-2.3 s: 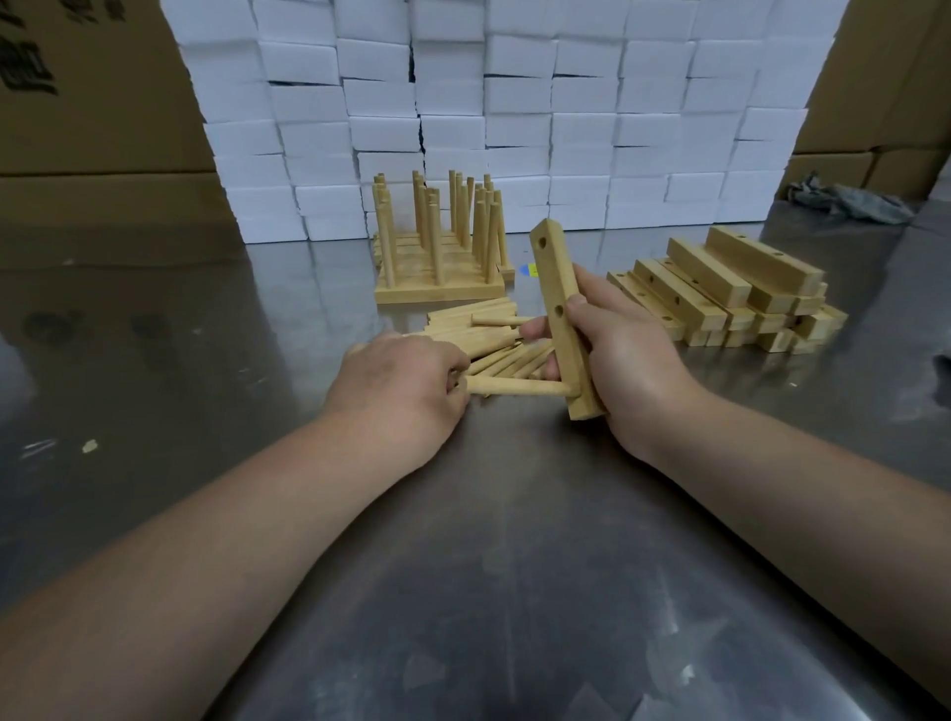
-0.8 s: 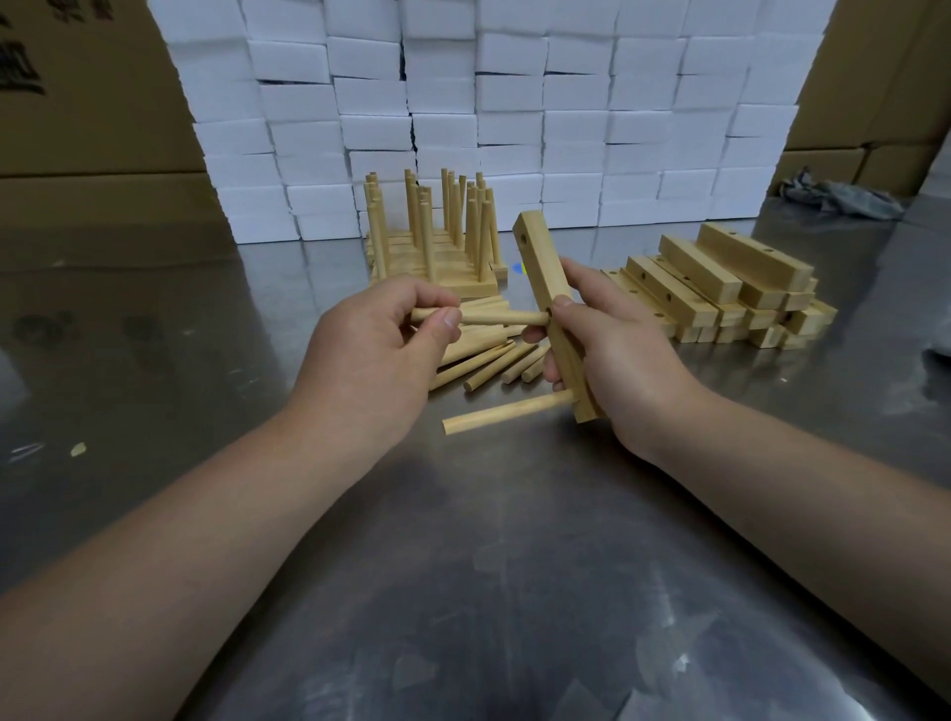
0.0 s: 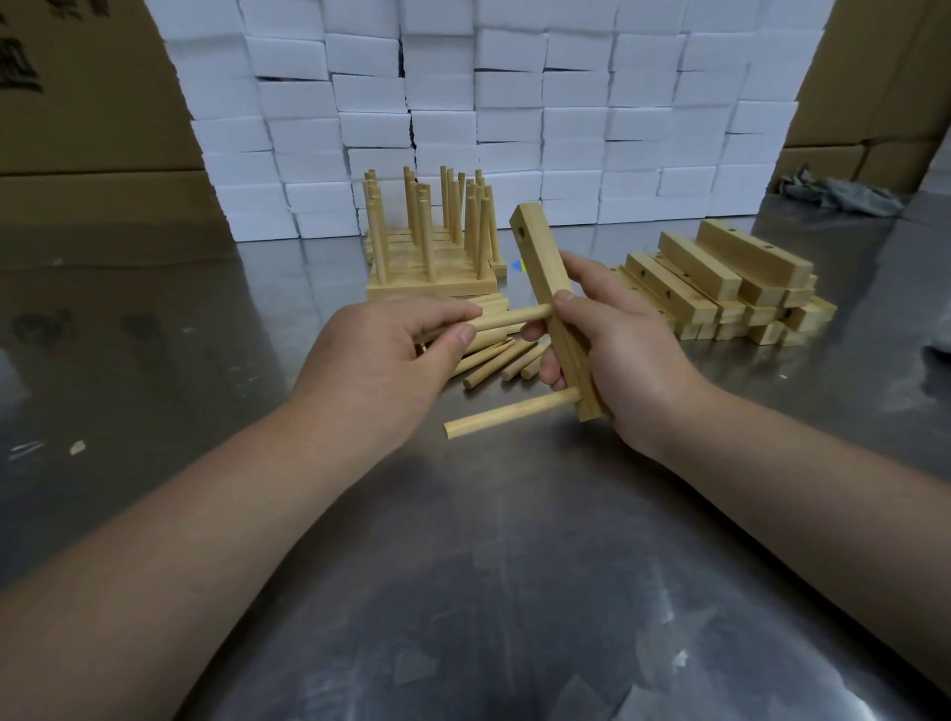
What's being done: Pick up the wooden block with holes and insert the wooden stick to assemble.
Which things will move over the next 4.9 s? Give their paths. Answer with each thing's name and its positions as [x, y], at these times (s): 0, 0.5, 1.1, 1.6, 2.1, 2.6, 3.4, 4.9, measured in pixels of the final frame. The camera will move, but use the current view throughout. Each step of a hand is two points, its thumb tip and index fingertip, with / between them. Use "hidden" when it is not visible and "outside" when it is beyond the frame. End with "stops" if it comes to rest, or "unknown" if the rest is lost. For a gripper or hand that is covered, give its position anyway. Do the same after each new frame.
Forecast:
wooden block with holes: [556, 312] [552, 314] [565, 319] [564, 322] [557, 329] [546, 334] [553, 368] [566, 375]
wooden stick: [511, 412] [503, 418] [510, 389] [513, 391] [512, 411] [512, 427] [497, 460] [526, 481]
wooden stick: [487, 321] [486, 324] [495, 313] [497, 314] [487, 334] [478, 350] [471, 370] [484, 384]
wooden stick: hidden hidden [466, 363] [469, 364] [430, 296] [433, 285] [444, 301] [456, 307]
left hand: [470, 319]/[487, 297] [466, 317]/[487, 311] [379, 273]/[410, 275] [435, 359]/[437, 362] [368, 283]/[384, 283] [402, 291]/[403, 280] [428, 296]/[441, 288] [441, 306]/[458, 282]
right hand: [547, 288]/[530, 246] [539, 290]/[520, 251] [554, 294]/[536, 262] [555, 302]/[530, 271] [546, 305]/[522, 273] [532, 313]/[511, 271] [513, 320]/[496, 266] [519, 324]/[496, 282]

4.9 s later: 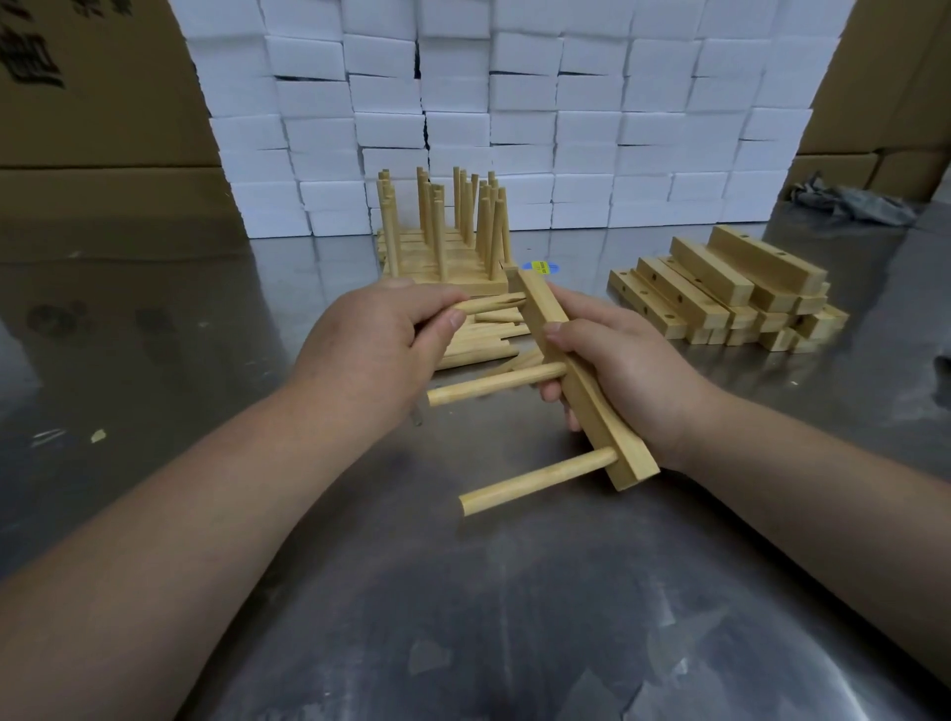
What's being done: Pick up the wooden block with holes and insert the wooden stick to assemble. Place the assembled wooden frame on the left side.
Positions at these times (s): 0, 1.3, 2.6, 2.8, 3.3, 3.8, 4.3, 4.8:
wooden block with holes: [580, 376] [577, 353] [453, 301] [531, 205] [537, 254] [513, 264] stops
wooden stick: [538, 480] [536, 386] [540, 231] [634, 155] [567, 207] [524, 224] stops
wooden stick: [498, 384] [510, 305] [456, 215] [570, 120] [544, 210] [510, 218] stops
wooden stick: [473, 306] [485, 245] [384, 199] [522, 93] [526, 211] [501, 211] [498, 210] hidden
left hand: [456, 305]/[474, 282] [403, 258]/[434, 280] [391, 269]/[406, 274] [412, 295]/[410, 279] [425, 318]/[438, 339] [423, 319]/[436, 338] [423, 322]/[441, 332] [422, 341]/[438, 340]
right hand: [533, 325]/[512, 283] [547, 294]/[525, 316] [519, 313]/[526, 306] [585, 240]/[589, 251] [571, 263]/[578, 264] [532, 293]/[542, 291] [544, 271]/[542, 266] [682, 270]/[717, 281]

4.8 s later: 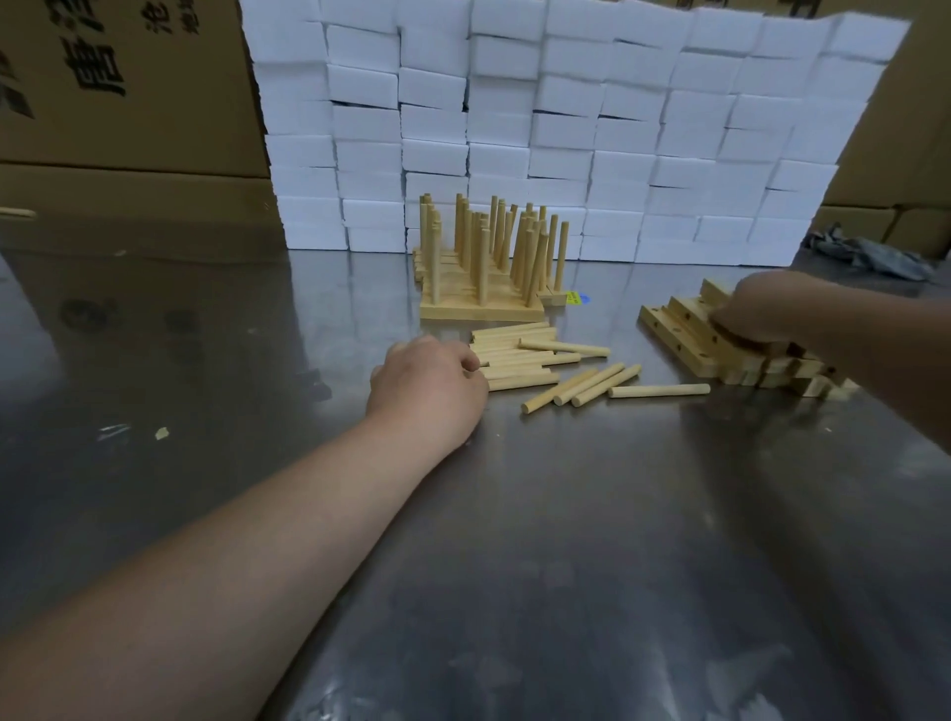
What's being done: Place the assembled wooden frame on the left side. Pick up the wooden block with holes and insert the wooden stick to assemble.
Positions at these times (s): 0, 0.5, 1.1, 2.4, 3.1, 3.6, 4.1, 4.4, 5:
wooden block with holes: [740, 311] [695, 246] [623, 374] [646, 400] [646, 411] [649, 411] [645, 419] [642, 424] [648, 430]
wooden stick: hidden hidden hidden [538, 324] [532, 337] [531, 340] [527, 345] [531, 350] [533, 353]
left hand: [469, 362]/[481, 362] [468, 366]/[479, 354] [485, 377]/[486, 382] [508, 317]/[522, 307] [512, 332]/[528, 322] [513, 340]/[534, 320] [529, 340]/[537, 316] [531, 343]/[537, 322] [530, 342]/[539, 354]
right hand: [714, 311]/[748, 324] [697, 254]/[698, 235] [615, 348]/[592, 348] [598, 372]/[581, 341] [594, 380]/[571, 329] [596, 383]/[568, 326] [597, 349]/[566, 319] [595, 355]/[564, 323] [595, 360]/[566, 327]

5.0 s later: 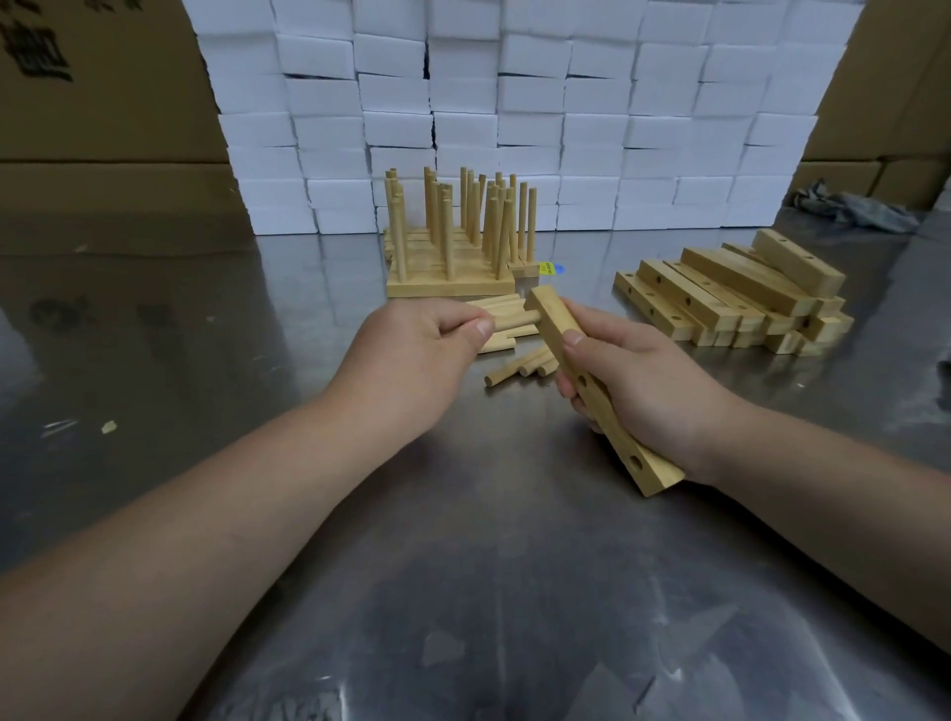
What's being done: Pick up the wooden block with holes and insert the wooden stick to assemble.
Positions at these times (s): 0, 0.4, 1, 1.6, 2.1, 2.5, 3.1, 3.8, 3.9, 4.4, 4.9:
wooden block with holes: [602, 392] [598, 392] [623, 346] [617, 329] [597, 333] [602, 333] [617, 369] [577, 392] [577, 392] [587, 390] [587, 379]
wooden stick: [490, 323] [488, 326] [547, 263] [545, 248] [511, 249] [517, 248] [517, 303] [489, 326] [491, 327] [495, 329] [486, 307]
wooden stick: [519, 366] [519, 366] [520, 363] [493, 310] [531, 330] [503, 277] [430, 325] [498, 398] stops
left hand: [487, 312]/[496, 323] [482, 306]/[501, 347] [513, 383]/[529, 351] [467, 319]/[478, 320] [500, 329]/[531, 309] [499, 291]/[491, 303] [415, 335]/[416, 345] [500, 318]/[501, 283] [499, 320]/[506, 300] [503, 319]/[512, 339] [494, 293]/[494, 270]
right hand: [553, 326]/[519, 293] [551, 324]/[532, 286] [614, 307]/[587, 309] [618, 296]/[596, 275] [593, 303]/[575, 269] [600, 296]/[574, 255] [595, 303]/[572, 279] [530, 326]/[503, 294] [529, 326]/[502, 302] [534, 327]/[495, 311] [542, 313]/[506, 288]

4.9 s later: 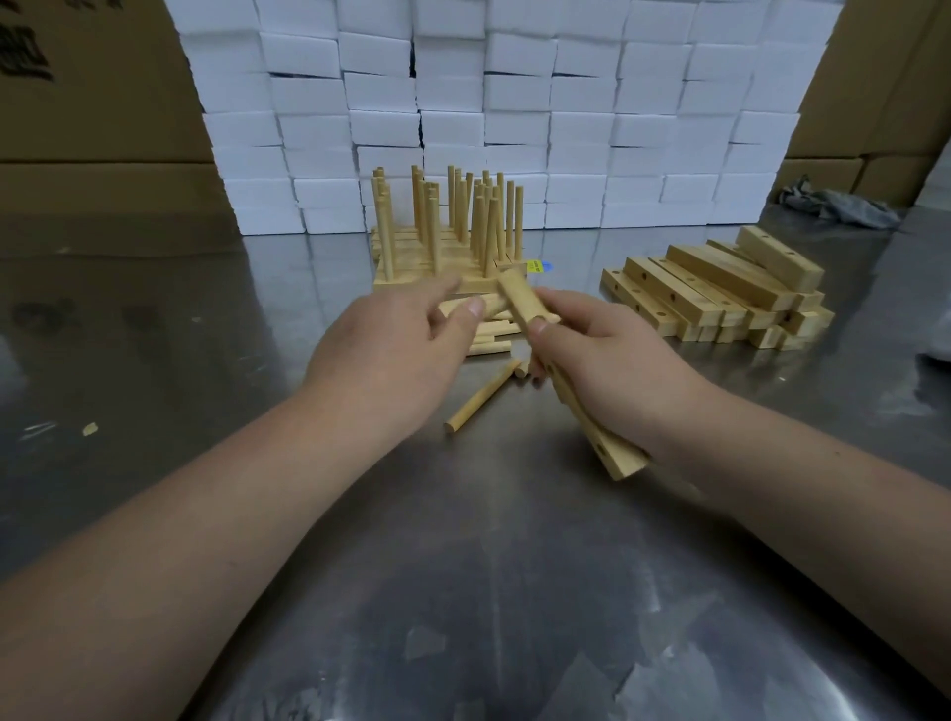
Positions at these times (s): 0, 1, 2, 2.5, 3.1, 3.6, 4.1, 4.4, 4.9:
wooden block with holes: [571, 375] [582, 378] [591, 339] [583, 343] [585, 350] [587, 353] [618, 326] [595, 335] [597, 335]
wooden stick: [470, 305] [481, 310] [506, 248] [484, 269] [482, 275] [483, 279] [558, 236] [536, 243] [535, 248]
wooden stick: [483, 395] [483, 395] [524, 339] [515, 338] [522, 347] [522, 352] [551, 285] [534, 288] [533, 293]
wooden stick: [534, 356] [534, 356] [534, 356] [534, 356] [534, 356] [534, 356] [534, 356] [534, 356] [502, 380]
left hand: [477, 290]/[477, 268] [474, 295]/[483, 311] [505, 336]/[508, 341] [503, 328]/[519, 326] [516, 337]/[536, 336] [508, 336]/[526, 372] [443, 295]/[462, 310] [534, 396]/[533, 375] [497, 374]/[492, 349]
right hand: [525, 310]/[490, 285] [540, 312]/[512, 256] [576, 293]/[555, 304] [560, 294]/[533, 283] [567, 294]/[532, 307] [568, 298]/[530, 299] [619, 282]/[593, 275] [596, 294]/[571, 298] [596, 294]/[578, 295]

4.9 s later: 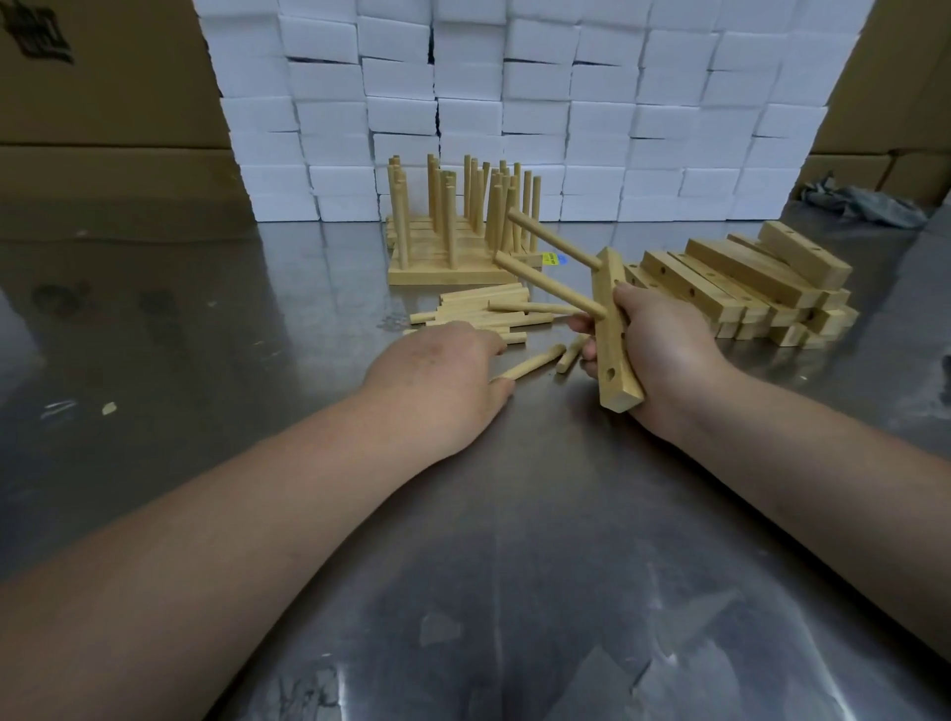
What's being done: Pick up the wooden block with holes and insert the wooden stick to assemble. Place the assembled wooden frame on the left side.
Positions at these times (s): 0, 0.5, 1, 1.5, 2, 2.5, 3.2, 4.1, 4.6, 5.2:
wooden block with holes: [615, 329] [618, 318] [619, 311] [619, 310] [612, 311] [614, 311] [606, 308] [514, 322] [472, 309] [563, 245]
wooden stick: [554, 238] [550, 236] [546, 231] [542, 233] [528, 230] [530, 229] [517, 230] [431, 187] [426, 186] [569, 142]
wooden stick: [551, 284] [547, 280] [546, 281] [543, 289] [532, 295] [534, 296] [523, 302] [499, 241] [494, 223] [614, 174]
wooden stick: [523, 369] [552, 327] [570, 354] [571, 364] [560, 369] [576, 375] [568, 382] [593, 310] [568, 269] [666, 218]
left hand: [513, 365]/[507, 340] [507, 332]/[514, 340] [539, 346]/[551, 354] [548, 356]/[554, 364] [567, 368]/[579, 369] [571, 362]/[572, 402] [568, 348]/[555, 409] [482, 275]/[508, 293] [443, 263]/[457, 287] [478, 306]/[487, 342]
right hand: [615, 287]/[597, 287] [609, 287]/[581, 293] [614, 278]/[595, 274] [615, 279]/[589, 271] [604, 279]/[569, 269] [610, 277]/[576, 276] [600, 275]/[565, 256] [538, 313]/[509, 332] [509, 346]/[533, 364] [596, 281]/[609, 322]

